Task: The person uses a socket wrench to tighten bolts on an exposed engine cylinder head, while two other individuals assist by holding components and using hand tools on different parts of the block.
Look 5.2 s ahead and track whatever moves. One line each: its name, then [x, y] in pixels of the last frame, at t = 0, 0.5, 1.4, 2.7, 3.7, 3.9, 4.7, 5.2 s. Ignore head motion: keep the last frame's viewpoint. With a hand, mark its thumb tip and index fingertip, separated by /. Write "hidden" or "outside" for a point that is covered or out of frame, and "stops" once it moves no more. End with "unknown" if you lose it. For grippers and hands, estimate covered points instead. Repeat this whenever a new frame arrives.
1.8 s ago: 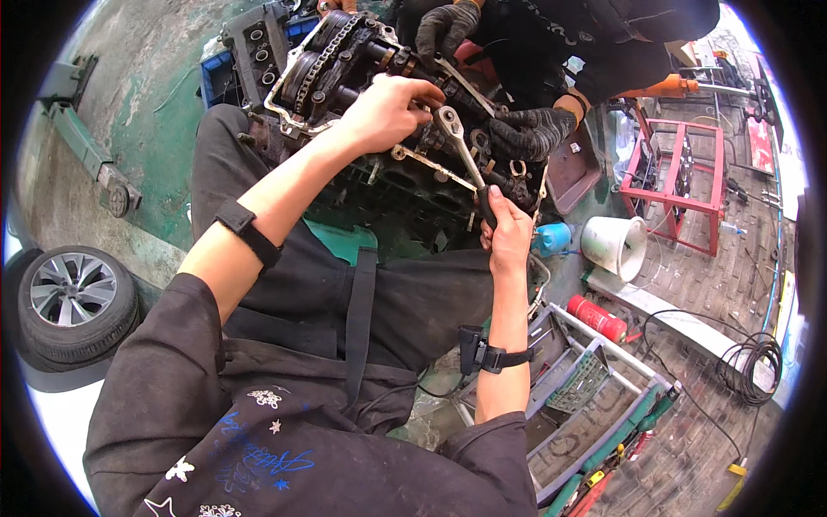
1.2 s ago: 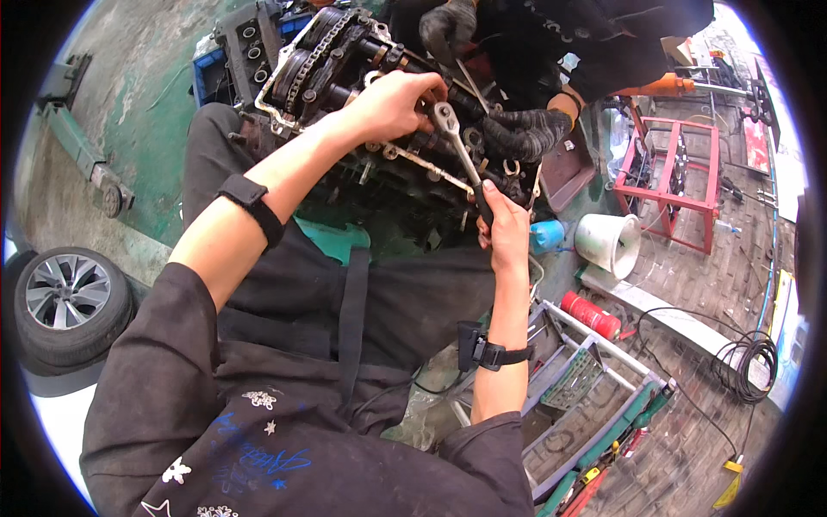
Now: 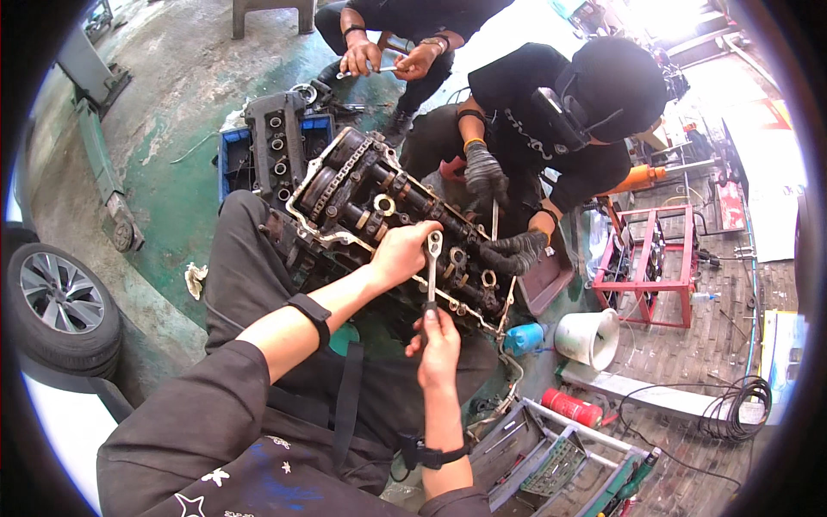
ratchet socket wrench with black handle: [432, 286] [443, 283] [433, 294] [429, 293] [436, 289] [416, 293] [445, 290] [414, 294]
right hand: [429, 308]/[423, 304] [446, 310]/[445, 300] [398, 328]/[437, 315] [412, 332]/[425, 323] [420, 324]/[426, 330] [381, 329]/[400, 330] [457, 335]/[460, 318] [383, 343]/[394, 325]

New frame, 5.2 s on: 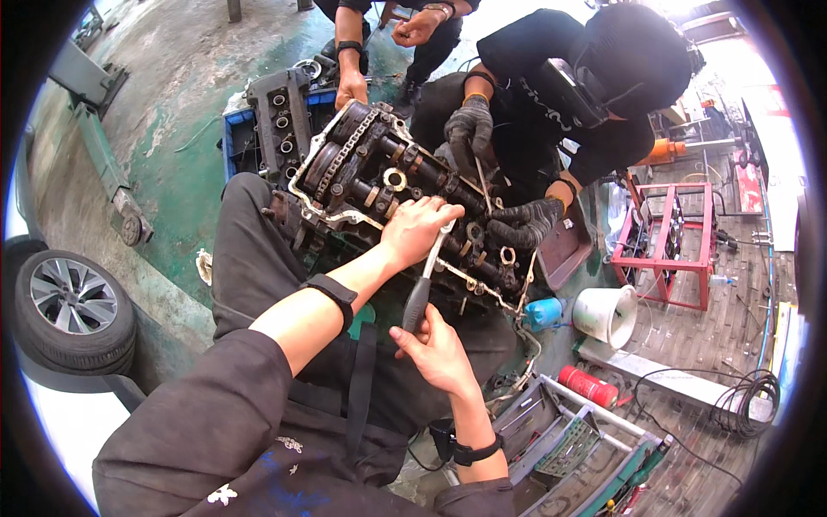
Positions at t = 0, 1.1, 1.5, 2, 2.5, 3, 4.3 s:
ratchet socket wrench with black handle: [428, 274] [440, 272] [435, 271] [474, 264] [432, 268] [471, 263] [473, 265]
right hand: [396, 328]/[408, 308] [420, 328]/[425, 316] [409, 328]/[421, 310] [496, 299]/[495, 291] [394, 328]/[415, 297] [497, 302]/[503, 289] [453, 314]/[498, 304]

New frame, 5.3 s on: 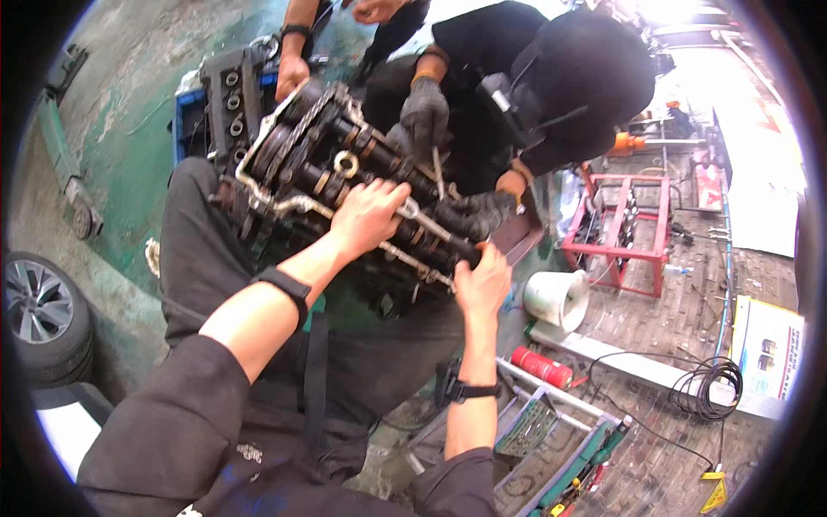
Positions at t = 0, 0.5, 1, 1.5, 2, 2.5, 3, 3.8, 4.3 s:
ratchet socket wrench with black handle: [445, 234] [429, 251] [409, 257] [432, 241] [426, 251] [413, 253] [431, 234] [416, 248] [428, 248]
right hand: [468, 261]/[479, 244] [429, 267]/[448, 277] [404, 274]/[418, 291] [433, 255]/[447, 250] [435, 259]/[427, 271] [422, 265]/[412, 276] [435, 243]/[450, 241] [413, 254]/[427, 266] [423, 254]/[437, 258]

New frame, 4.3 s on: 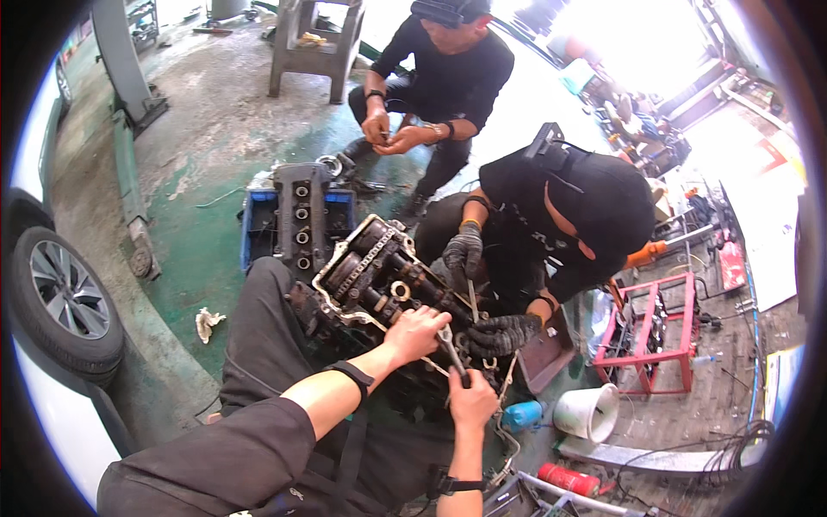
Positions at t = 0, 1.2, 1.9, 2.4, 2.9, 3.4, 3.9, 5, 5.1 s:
ratchet socket wrench with black handle: [457, 362] [448, 357] [464, 354] [449, 346] [449, 350] [451, 360] [452, 352] stops

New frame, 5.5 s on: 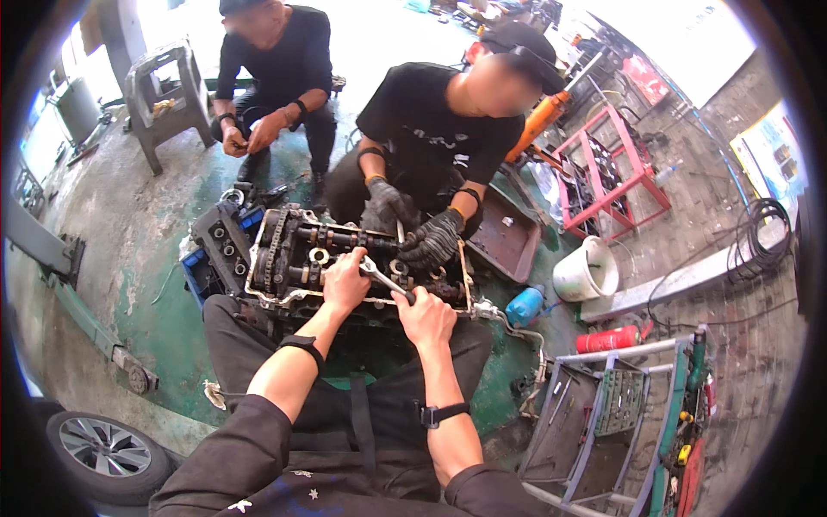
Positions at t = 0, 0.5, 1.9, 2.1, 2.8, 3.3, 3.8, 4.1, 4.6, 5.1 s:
ratchet socket wrench with black handle: [392, 284] [391, 280] [400, 306] [404, 310] [397, 316] [399, 297] [409, 297] stops
left hand: [363, 269]/[362, 250] [360, 269]/[364, 248] [362, 289]/[364, 274] [372, 292]/[374, 278] [376, 291]/[376, 277] [368, 286]/[368, 274] [377, 285]/[376, 272] [378, 284]/[377, 273] [374, 285]/[373, 272] [368, 283]/[367, 272]
right hand: [395, 290]/[416, 298] [400, 288]/[415, 286] [408, 308]/[410, 321] [418, 315]/[417, 326] [402, 325]/[405, 333] [410, 299]/[422, 301] [420, 301]/[424, 312] [414, 310]/[421, 322] [409, 317]/[424, 312] [408, 306]/[419, 298]

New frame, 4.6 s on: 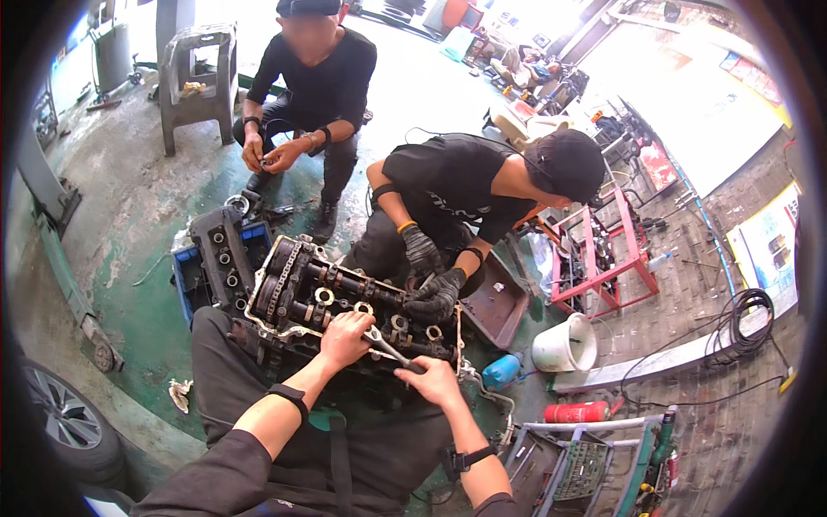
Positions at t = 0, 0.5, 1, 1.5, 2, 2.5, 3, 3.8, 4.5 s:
right hand: [399, 369]/[413, 366] [401, 360]/[412, 352] [401, 361]/[415, 357] [407, 362]/[421, 357] [408, 350]/[423, 345] [408, 354]/[424, 357] [393, 383]/[409, 374] [418, 360]/[426, 348] [417, 360]/[424, 346]

